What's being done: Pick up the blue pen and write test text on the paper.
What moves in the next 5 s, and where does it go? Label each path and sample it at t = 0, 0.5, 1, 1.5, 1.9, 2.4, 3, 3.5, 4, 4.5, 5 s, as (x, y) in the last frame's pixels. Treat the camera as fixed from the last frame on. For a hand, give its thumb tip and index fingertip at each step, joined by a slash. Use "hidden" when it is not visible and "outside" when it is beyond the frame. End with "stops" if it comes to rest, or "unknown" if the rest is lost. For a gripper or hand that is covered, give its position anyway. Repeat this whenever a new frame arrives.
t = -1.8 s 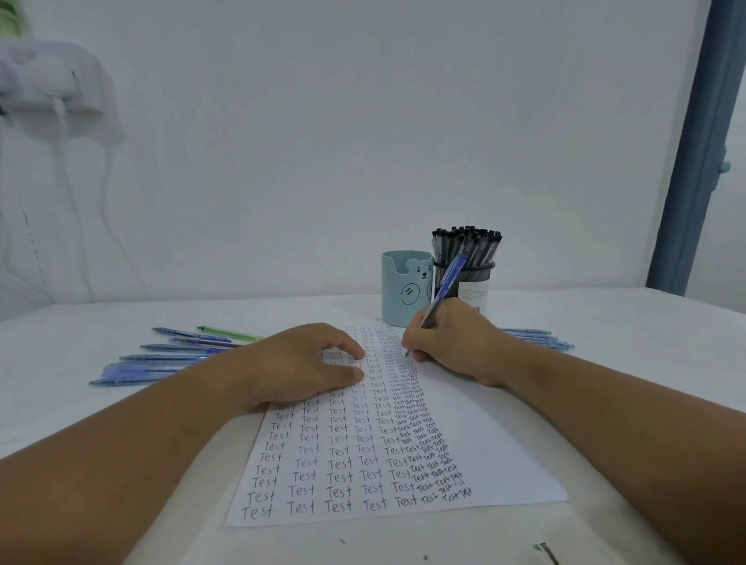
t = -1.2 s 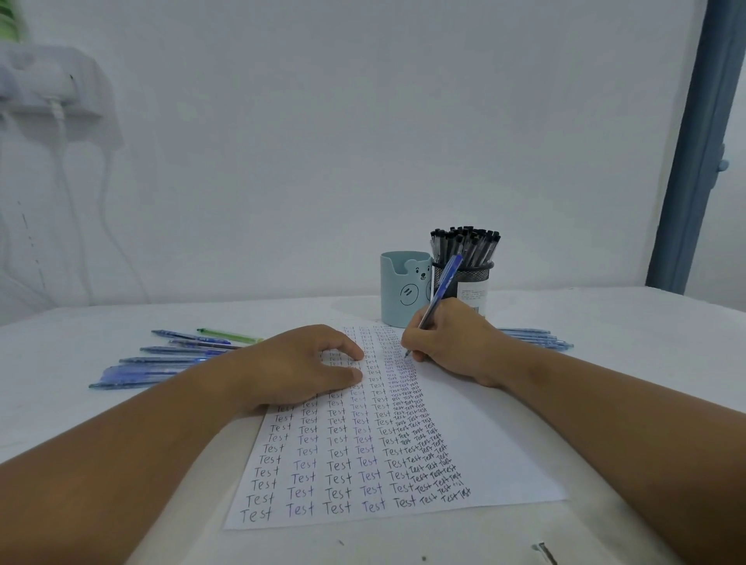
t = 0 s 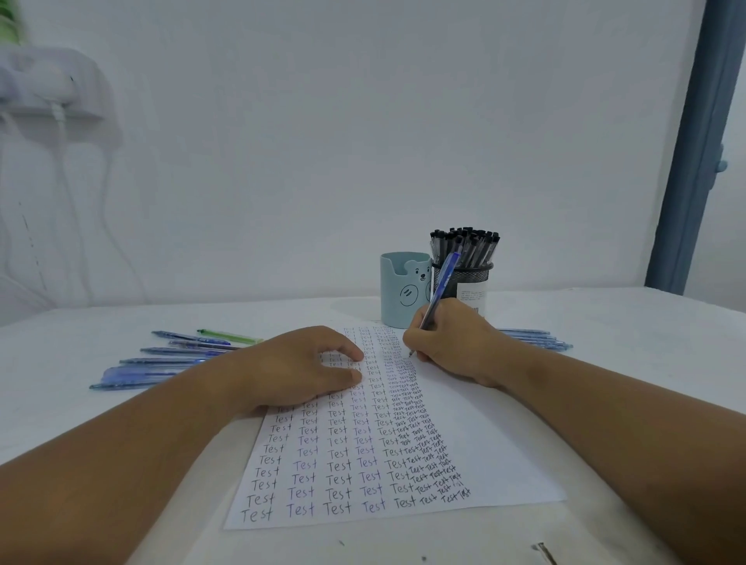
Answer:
blue retractable pen: (435, 301) (435, 300) (448, 272) (412, 301) (408, 314) (451, 334) (485, 342) (522, 344) stops
blue retractable pen: (126, 386) (126, 386) (126, 386) (126, 386) (126, 386) (126, 386) (126, 386) (126, 386) (126, 386) (173, 383) (261, 298)
left hand: (363, 372)/(366, 357) (363, 371)/(365, 358) (362, 371)/(365, 356) (363, 373)/(366, 357) (363, 372)/(366, 356) (362, 372)/(366, 357) (364, 371)/(367, 357) (300, 331)/(316, 325) (232, 386)/(239, 370) (234, 383)/(237, 377) (276, 228)/(279, 238)
right hand: (409, 335)/(415, 348) (410, 334)/(417, 349) (420, 278)/(425, 264) (408, 295)/(402, 314) (405, 311)/(402, 319) (456, 327)/(448, 330) (484, 339)/(467, 341) (367, 361)/(362, 360) stops

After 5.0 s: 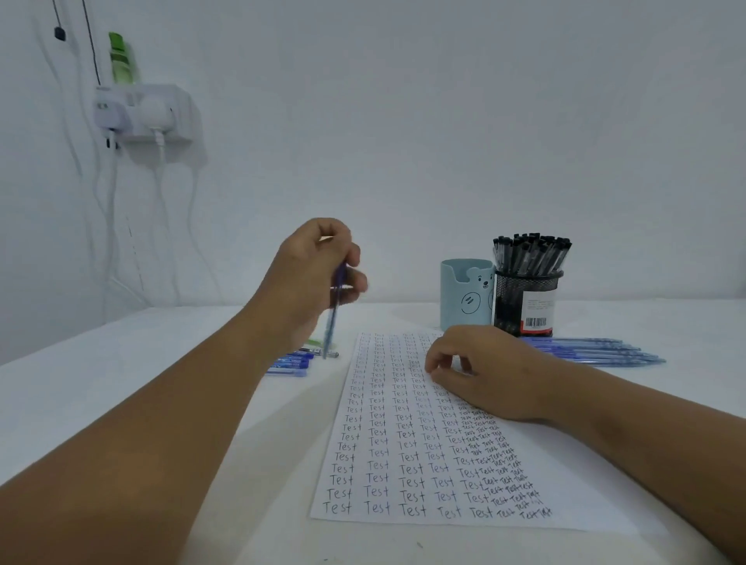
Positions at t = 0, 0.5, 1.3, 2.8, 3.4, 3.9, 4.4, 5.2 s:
blue retractable pen: (335, 303) (346, 322) (469, 305) (495, 310) (493, 310) (494, 308) (495, 307) (508, 294)
left hand: (347, 237)/(350, 246) (311, 277)/(306, 270) (378, 300)/(393, 299) (423, 378)/(422, 364) stops
right hand: (430, 370)/(425, 371) (430, 369)/(424, 370) (476, 337)/(485, 347) (469, 344)/(470, 356) (474, 345)/(477, 358) (474, 345)/(476, 357) (472, 346)/(475, 356) (478, 312)/(480, 333)

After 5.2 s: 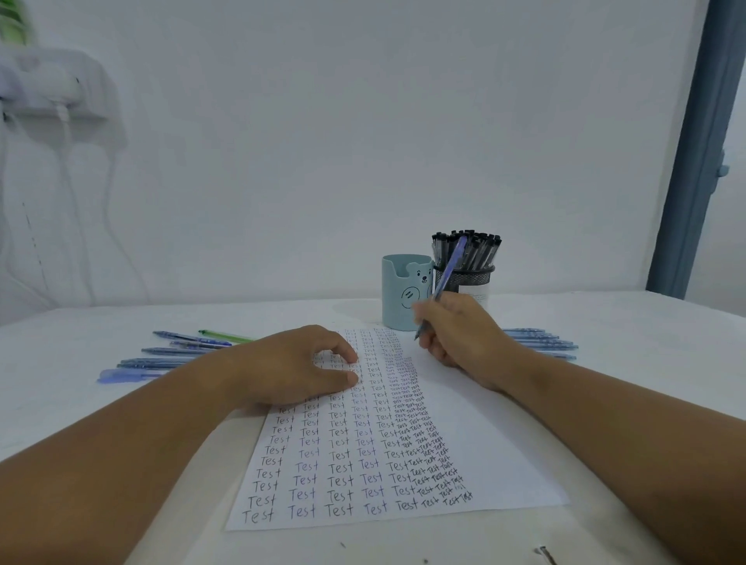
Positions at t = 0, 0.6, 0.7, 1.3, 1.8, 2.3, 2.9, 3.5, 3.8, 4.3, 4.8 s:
blue retractable pen: (441, 288) (445, 283) (436, 288) (431, 304) (517, 350) (511, 350) (493, 349) (531, 348) stops
lavender-blue stick pen: (135, 376) (135, 376) (135, 376) (135, 376) (135, 376) (135, 376) (135, 376) (135, 376) (135, 376) (165, 377) (221, 316)
left hand: (360, 373)/(360, 359) (359, 375)/(359, 360) (360, 374)/(360, 360) (360, 374)/(360, 360) (360, 374)/(361, 360) (360, 373)/(360, 360) (359, 373)/(360, 360) (354, 362)/(356, 349) (260, 332)/(285, 333) (226, 380)/(235, 372) (256, 242)/(259, 247)
right hand: (416, 306)/(417, 326) (443, 293)/(428, 300) (423, 285)/(422, 300) (422, 306)/(431, 326) (495, 351)/(472, 335) (493, 355)/(468, 342) (495, 347)/(475, 347) (378, 356)/(371, 344) (355, 369)/(355, 366) (358, 371)/(356, 372) (362, 364)/(355, 360)

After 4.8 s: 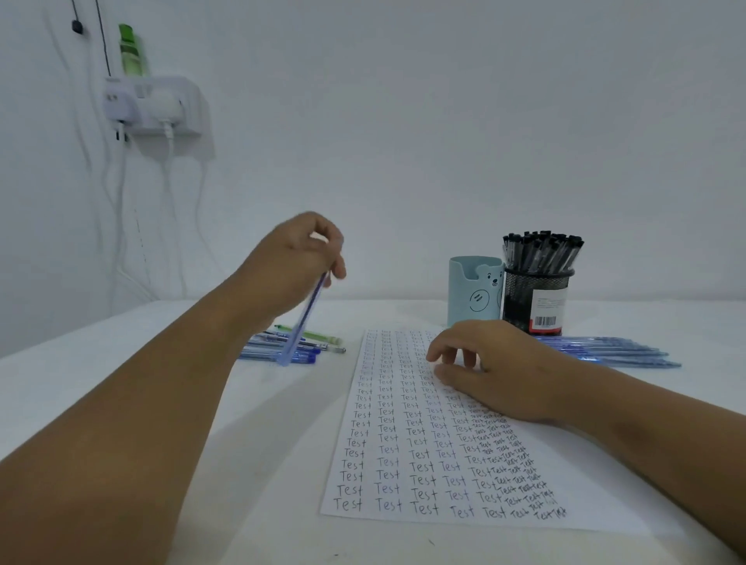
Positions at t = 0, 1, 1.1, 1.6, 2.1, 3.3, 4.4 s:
lavender-blue stick pen: (308, 312) (500, 302) (498, 301) (505, 286) (571, 248) (512, 307) (511, 306)
translucent lavender pen cap: hidden hidden hidden hidden (397, 312) (387, 332) (385, 333)
left hand: (335, 244)/(339, 248) (460, 333)/(453, 361) (454, 333)/(446, 364) (459, 310)/(442, 349) (408, 289)/(386, 321) (423, 384)/(410, 355) (415, 382)/(388, 355)
right hand: (434, 365)/(426, 360) (454, 321)/(469, 334) (453, 323)/(464, 333) (453, 305)/(469, 315) (522, 259)/(547, 265) (482, 333)/(482, 351) (482, 333)/(485, 354)

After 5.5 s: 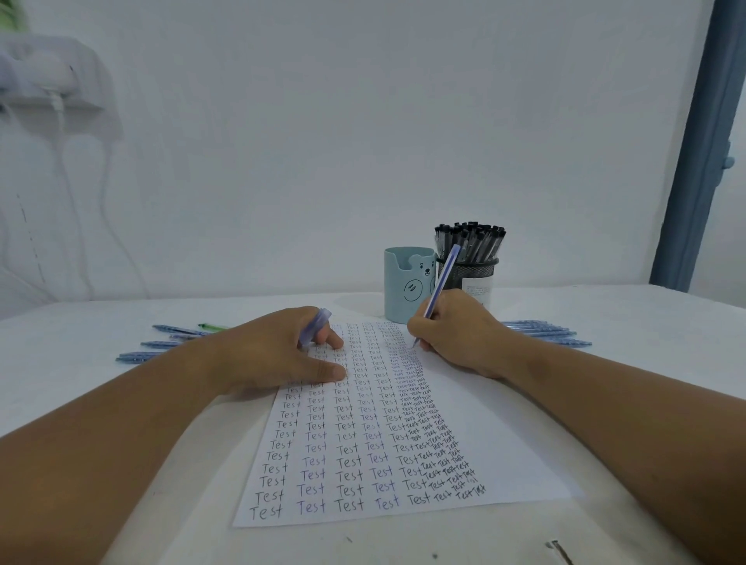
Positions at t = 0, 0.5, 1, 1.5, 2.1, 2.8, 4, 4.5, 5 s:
lavender-blue stick pen: (437, 294) (441, 291) (433, 276) (427, 276) (411, 305) (464, 268) (552, 354) stops
translucent lavender pen cap: (315, 326) (314, 327) (344, 320) (353, 327) hidden hidden hidden hidden hidden
blue retractable pen: (141, 358) (141, 358) (141, 358) (141, 358) (141, 358) (141, 358) (141, 358) (160, 363) (164, 365)
left hand: (347, 374)/(321, 350) (346, 371)/(321, 349) (348, 324)/(357, 339) (359, 334)/(364, 343) (363, 329)/(380, 351) (361, 381)/(357, 353) (344, 351)/(342, 338) (233, 369)/(246, 359) (234, 357)/(236, 357)
right hand: (415, 323)/(421, 343) (418, 320)/(427, 340) (396, 284)/(401, 296) (391, 286)/(395, 297) (376, 323)/(381, 332) (459, 276)/(439, 268) (367, 365)/(360, 355) (363, 369)/(358, 366) (363, 368)/(358, 366)

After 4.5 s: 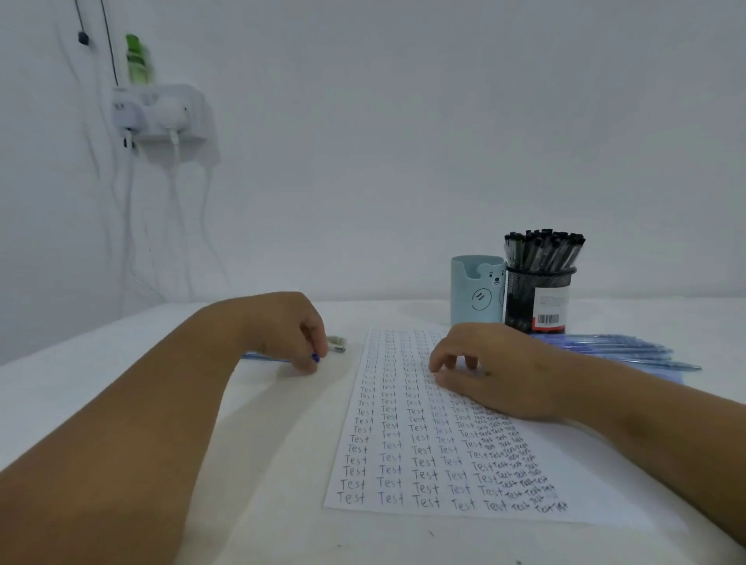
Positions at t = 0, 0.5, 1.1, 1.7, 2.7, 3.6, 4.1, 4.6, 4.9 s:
blue retractable pen: (270, 358) (271, 359) (347, 304) (418, 316) (526, 296) (513, 305) stops
left hand: (312, 368)/(324, 359) (313, 357)/(314, 357) (326, 247)/(325, 257) (370, 278)/(381, 268) (444, 391)/(437, 361) stops
right hand: (433, 375)/(428, 372) (433, 374)/(428, 372) (433, 372)/(427, 368) (431, 350)/(431, 346) (481, 334)/(479, 334) (481, 338)/(482, 351) stops

